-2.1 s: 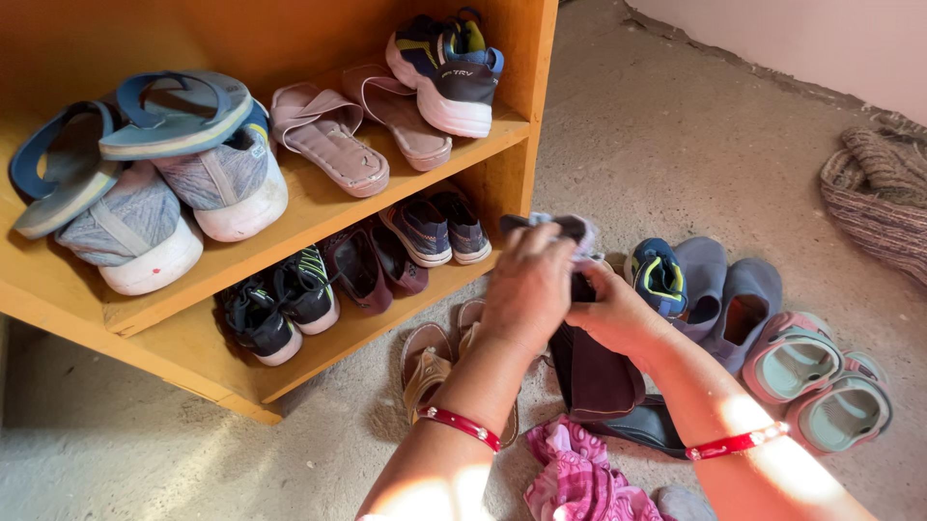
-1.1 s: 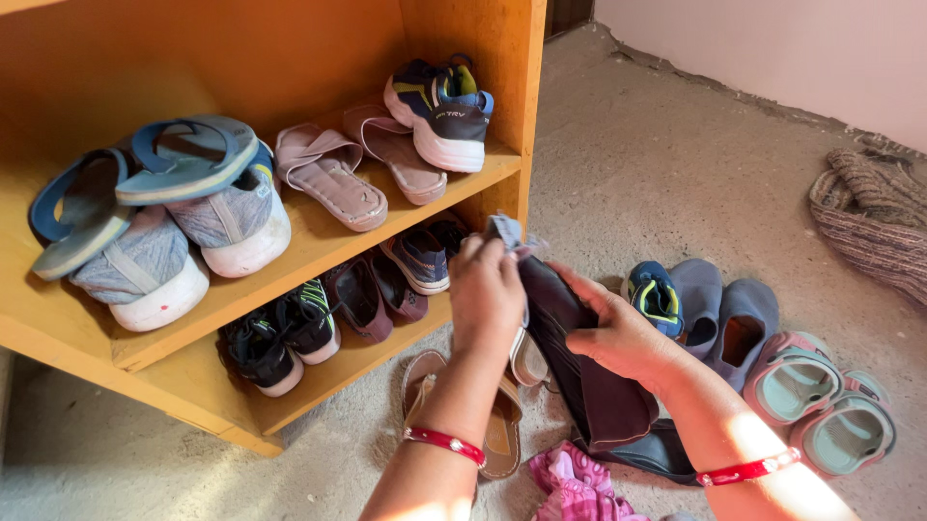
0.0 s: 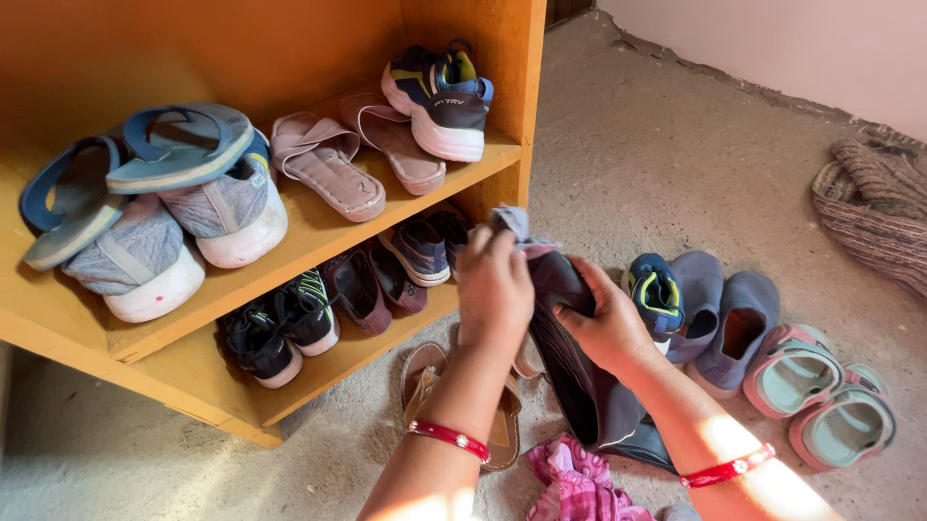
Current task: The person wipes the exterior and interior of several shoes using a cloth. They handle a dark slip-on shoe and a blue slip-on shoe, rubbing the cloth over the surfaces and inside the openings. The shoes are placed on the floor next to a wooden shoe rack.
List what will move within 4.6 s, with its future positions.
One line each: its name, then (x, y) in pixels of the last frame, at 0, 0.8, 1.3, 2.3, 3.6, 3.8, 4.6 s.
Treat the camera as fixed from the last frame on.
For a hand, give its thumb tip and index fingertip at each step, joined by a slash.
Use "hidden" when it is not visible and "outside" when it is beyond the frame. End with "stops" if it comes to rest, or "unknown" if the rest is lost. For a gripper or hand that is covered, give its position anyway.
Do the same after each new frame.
grey-purple wiping cloth: (514, 230) (527, 232) (545, 230) (519, 300) (516, 324) (526, 324) (537, 327)
dark slip-on flat shoe: (579, 352) (578, 359) (580, 362) (544, 370) (536, 381) (542, 377) (545, 377)
left hand: (519, 250)/(514, 240) (528, 250)/(528, 240) (541, 254)/(538, 232) (511, 323)/(501, 313) (505, 344)/(501, 339) (515, 341)/(512, 335) (523, 336)/(521, 330)
right hand: (554, 308)/(563, 260) (572, 311)/(580, 270) (573, 308)/(578, 263) (538, 320)/(554, 293) (533, 344)/(559, 307) (540, 345)/(568, 308) (553, 359)/(568, 331)

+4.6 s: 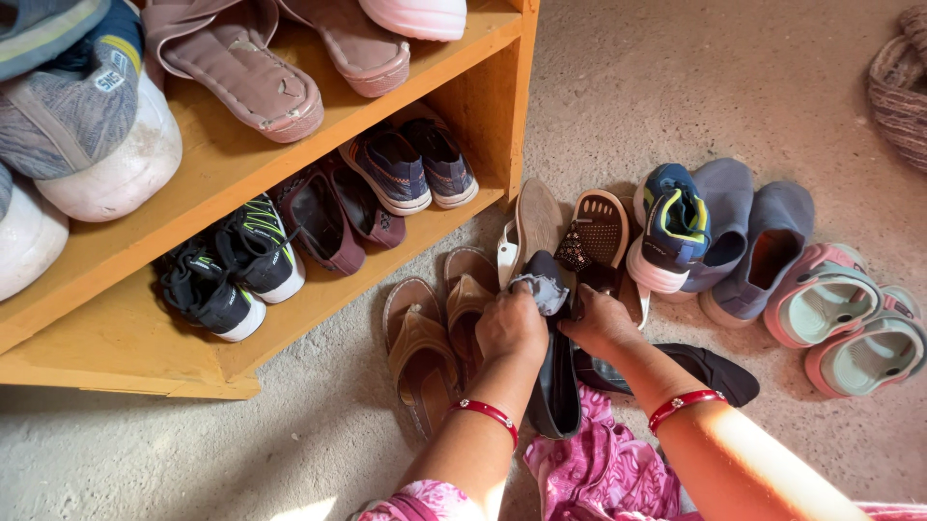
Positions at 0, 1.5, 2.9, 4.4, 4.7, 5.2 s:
grey-purple wiping cloth: (543, 294) (594, 344) (596, 372) (741, 266) (572, 273) (621, 261)
dark slip-on flat shoe: (552, 352) outside stops
dark slip-on flat shoe: (684, 372) (655, 387) (814, 375) (666, 253) (674, 313) (660, 303)
left hand: (526, 306)/(523, 297) (603, 300)/(592, 316) (624, 277)/(633, 280) (708, 335)/(746, 297) (531, 244)/(551, 234) (645, 249)/(617, 231)
right hand: (562, 329)/(580, 294) (601, 309)/(612, 309) (715, 245)/(723, 192) (683, 227)/(658, 233) (661, 236)/(638, 246) (678, 224)/(624, 240)

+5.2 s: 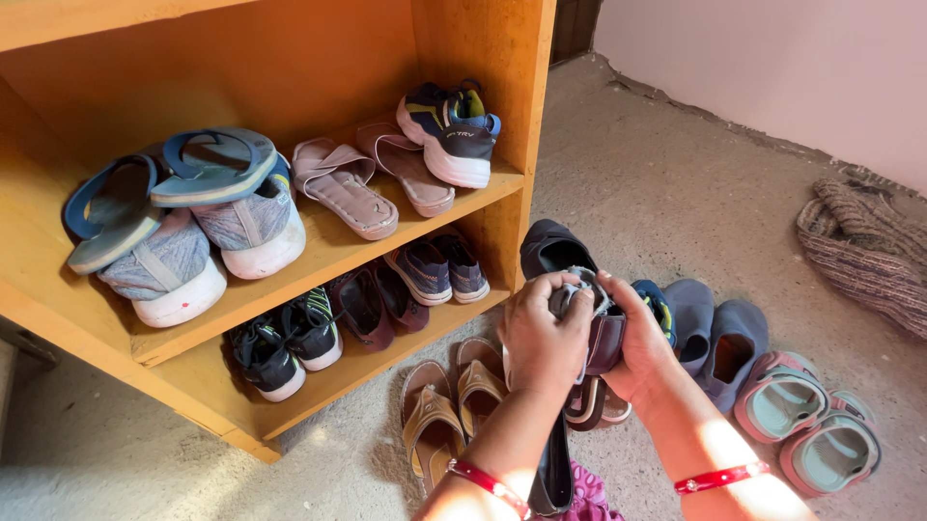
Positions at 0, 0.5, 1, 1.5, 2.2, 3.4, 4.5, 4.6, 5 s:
grey-purple wiping cloth: (577, 295) (566, 286) (588, 272) (615, 317) (606, 290) (577, 293) (568, 297) (557, 290) (539, 283)
dark slip-on flat shoe: (577, 287) (578, 293) (587, 316) (575, 322) (587, 329) (571, 330) (574, 329) (570, 329) (560, 340)
left hand: (588, 289)/(574, 280) (566, 290)/(555, 279) (591, 280)/(581, 258) (596, 366)/(595, 301) (597, 286)/(583, 283) (575, 317)/(575, 312) (565, 311)/(567, 297) (564, 310)/(562, 295) (537, 296)/(539, 285)
right hand: (608, 280)/(581, 290) (601, 284)/(584, 296) (587, 295)/(581, 288) (597, 314)/(589, 309) (595, 307)/(577, 313) (613, 285)/(591, 314) (602, 290)/(575, 305) (592, 289)/(569, 298) (570, 306)/(560, 310)

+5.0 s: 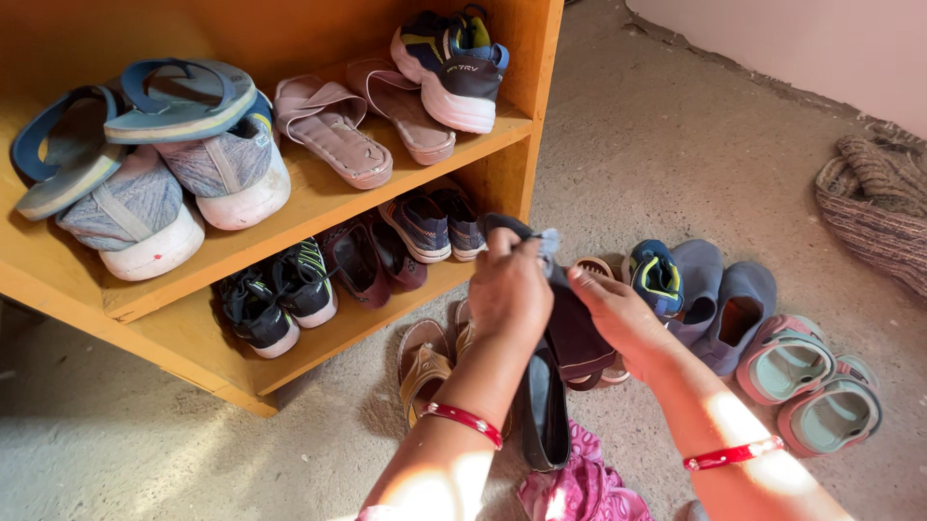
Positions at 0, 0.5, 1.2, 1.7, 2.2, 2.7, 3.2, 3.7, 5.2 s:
grey-purple wiping cloth: (545, 247) (533, 242) (586, 265) (541, 232) (587, 206) (561, 228) (599, 231) (622, 236) (614, 237)
dark slip-on flat shoe: (565, 308) (552, 309) (568, 315) (553, 305) (610, 315) (581, 349) (604, 343) (598, 329) (579, 339)
left hand: (542, 261)/(544, 249) (526, 255)/(535, 243) (570, 275)/(574, 273) (559, 253)/(529, 223) (589, 232)/(577, 221) (560, 252)/(559, 242) (583, 258)/(581, 241) (603, 263)/(607, 242) (586, 251)/(591, 239)
right hand: (577, 273)/(566, 276) (571, 285)/(554, 282) (579, 281)/(564, 272) (569, 301)/(554, 269) (616, 261)/(605, 251) (566, 296)/(571, 258) (584, 276)/(587, 246) (582, 290)/(583, 260) (580, 295)/(584, 276)

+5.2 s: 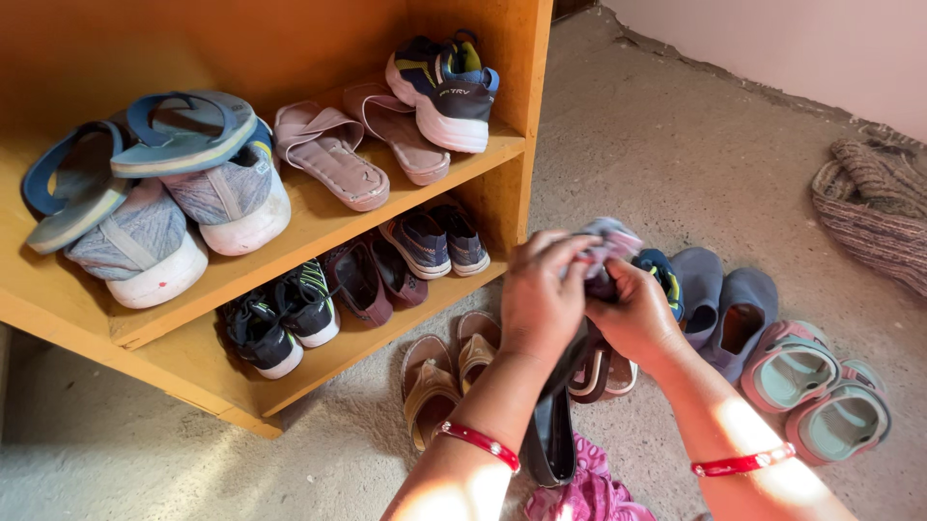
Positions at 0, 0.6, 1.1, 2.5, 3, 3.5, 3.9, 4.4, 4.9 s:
grey-purple wiping cloth: (608, 243) (601, 250) (602, 237) (608, 252) (562, 225) (551, 223) (556, 221) (570, 220) (613, 246)
dark slip-on flat shoe: (578, 344) (574, 358) (579, 344) (580, 348) (602, 358) (612, 353) stops
left hand: (581, 258)/(585, 245) (588, 262)/(595, 244) (582, 256)/(583, 243) (599, 276)/(601, 249) (552, 245)/(549, 226) (555, 246)/(559, 233) (559, 245)/(562, 231) (565, 242)/(570, 225) (592, 269)/(606, 246)
right hand: (578, 301)/(581, 281) (583, 294)/(580, 280) (587, 291)/(577, 265) (584, 283)/(595, 250) (568, 322)/(562, 286) (579, 320)/(572, 283) (581, 315)/(573, 275) (577, 309)/(578, 269) (574, 298)/(577, 271)

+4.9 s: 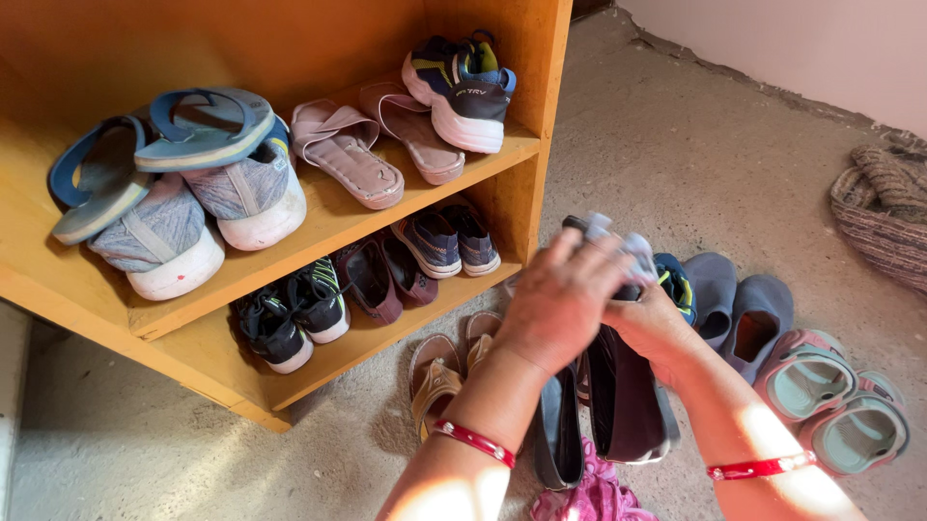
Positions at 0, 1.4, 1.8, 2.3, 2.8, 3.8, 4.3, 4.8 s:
grey-purple wiping cloth: (626, 252) (591, 259) (582, 255) (585, 262) (554, 273) (580, 263) (606, 274) (615, 295)
dark slip-on flat shoe: (623, 355) (632, 313) (622, 324) (623, 320) (605, 291) (584, 330) (591, 325) (590, 335)
left hand: (605, 274)/(619, 252) (593, 269)/(586, 277) (588, 266)/(581, 278) (598, 272)/(584, 280) (571, 286)/(563, 302) (571, 278)/(571, 275) (584, 285)/(586, 279) (586, 296)/(598, 292)
right hand: (585, 302)/(588, 276) (638, 267)/(629, 264) (625, 274)/(617, 274) (633, 274)/(626, 276) (637, 261)/(585, 285) (594, 302)/(573, 296) (600, 295)/(580, 290) (594, 302)/(576, 305)

